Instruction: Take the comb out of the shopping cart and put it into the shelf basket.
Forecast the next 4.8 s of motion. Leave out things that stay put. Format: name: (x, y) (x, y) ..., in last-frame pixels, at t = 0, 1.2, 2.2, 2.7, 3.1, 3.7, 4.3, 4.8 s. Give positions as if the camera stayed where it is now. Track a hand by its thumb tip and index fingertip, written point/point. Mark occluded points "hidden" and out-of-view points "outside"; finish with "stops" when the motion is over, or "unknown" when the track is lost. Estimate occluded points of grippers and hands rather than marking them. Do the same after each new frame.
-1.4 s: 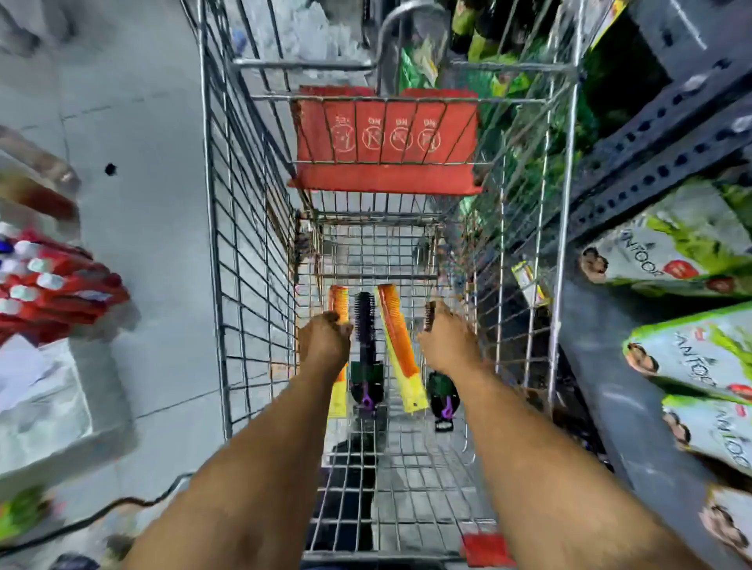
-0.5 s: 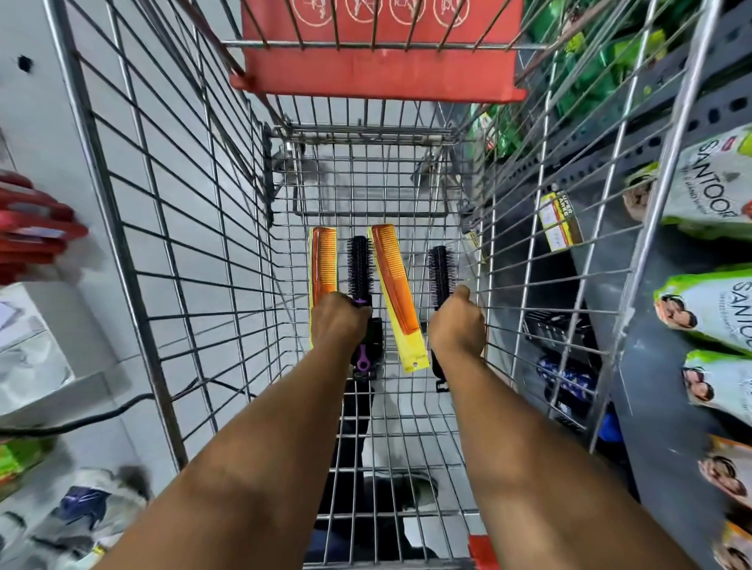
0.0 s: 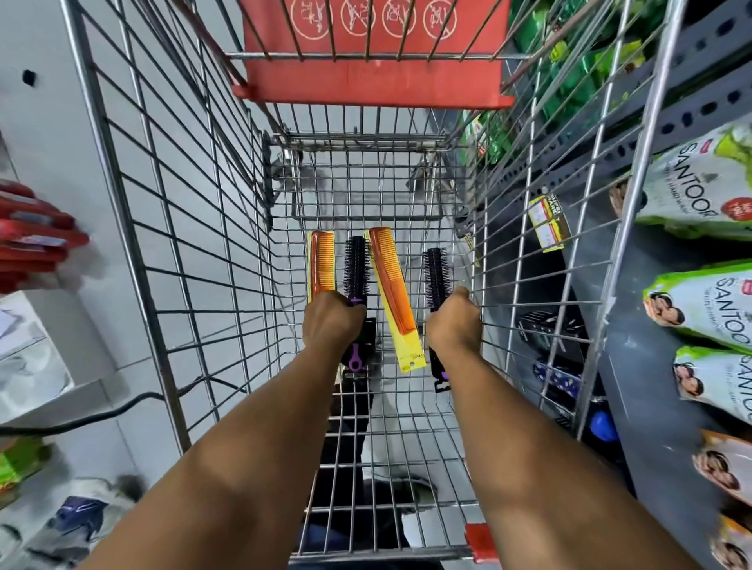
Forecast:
black round hairbrush with purple handle: (358, 306) (357, 314) (357, 343) (510, 494) outside hidden outside outside
black round hairbrush with purple handle: (437, 313) (439, 314) (487, 309) (699, 436) outside outside outside outside
left hand: (359, 308)/(353, 323) (362, 317)/(354, 325) (392, 343)/(359, 348) (648, 548)/(549, 543) unknown
right hand: (448, 315)/(454, 304) (451, 302)/(463, 289) (502, 332)/(645, 253) unknown

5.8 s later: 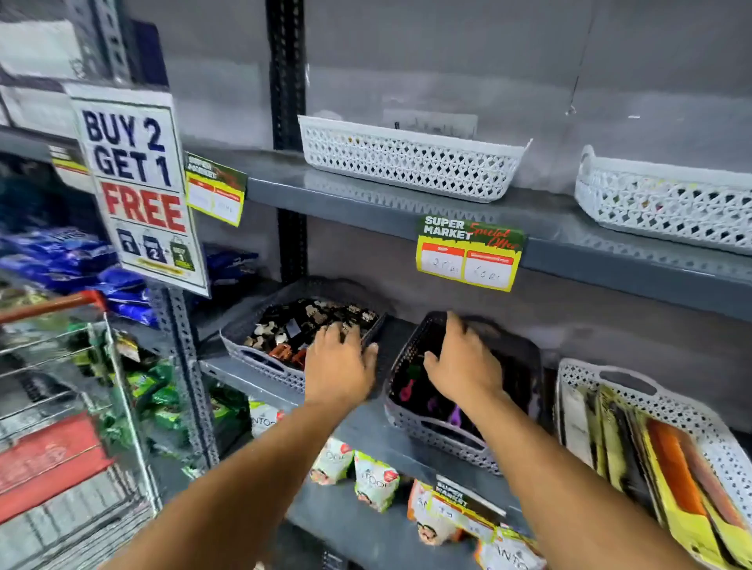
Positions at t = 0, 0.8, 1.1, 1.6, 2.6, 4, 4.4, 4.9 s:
orange comb on yellow card: outside outside outside outside outside outside outside (148, 524)
orange comb on yellow card: outside outside outside outside outside outside (118, 547) (235, 483)
left hand: (371, 344)/(353, 334) outside outside outside outside outside outside (135, 553)/(157, 512)
right hand: (428, 350)/(452, 314) (57, 475)/(75, 407) (15, 553)/(23, 490) outside/(80, 569) outside outside (103, 555)/(118, 537) (241, 487)/(226, 477)

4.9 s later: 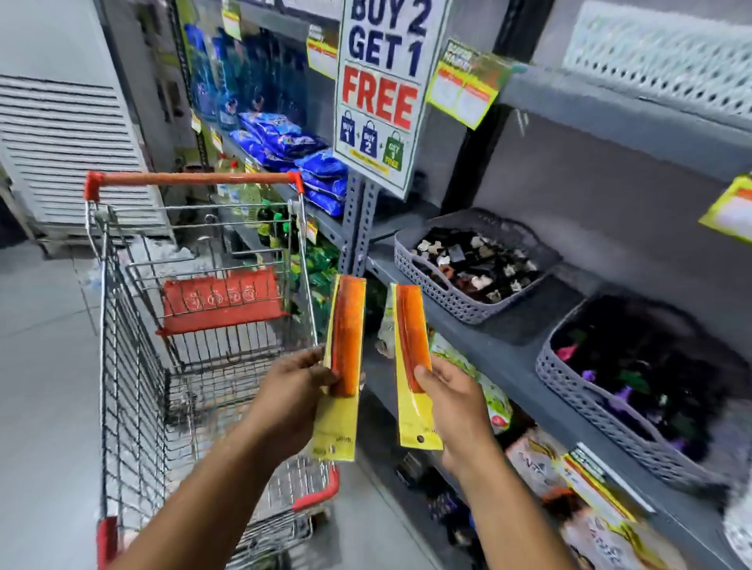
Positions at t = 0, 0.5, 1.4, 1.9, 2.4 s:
orange comb on yellow card: (342, 367) (672, 441) outside outside outside
orange comb on yellow card: (414, 365) outside outside outside outside
left hand: (343, 382)/(361, 361) (646, 447)/(688, 441) outside outside outside
right hand: (424, 371)/(415, 358) outside outside outside outside

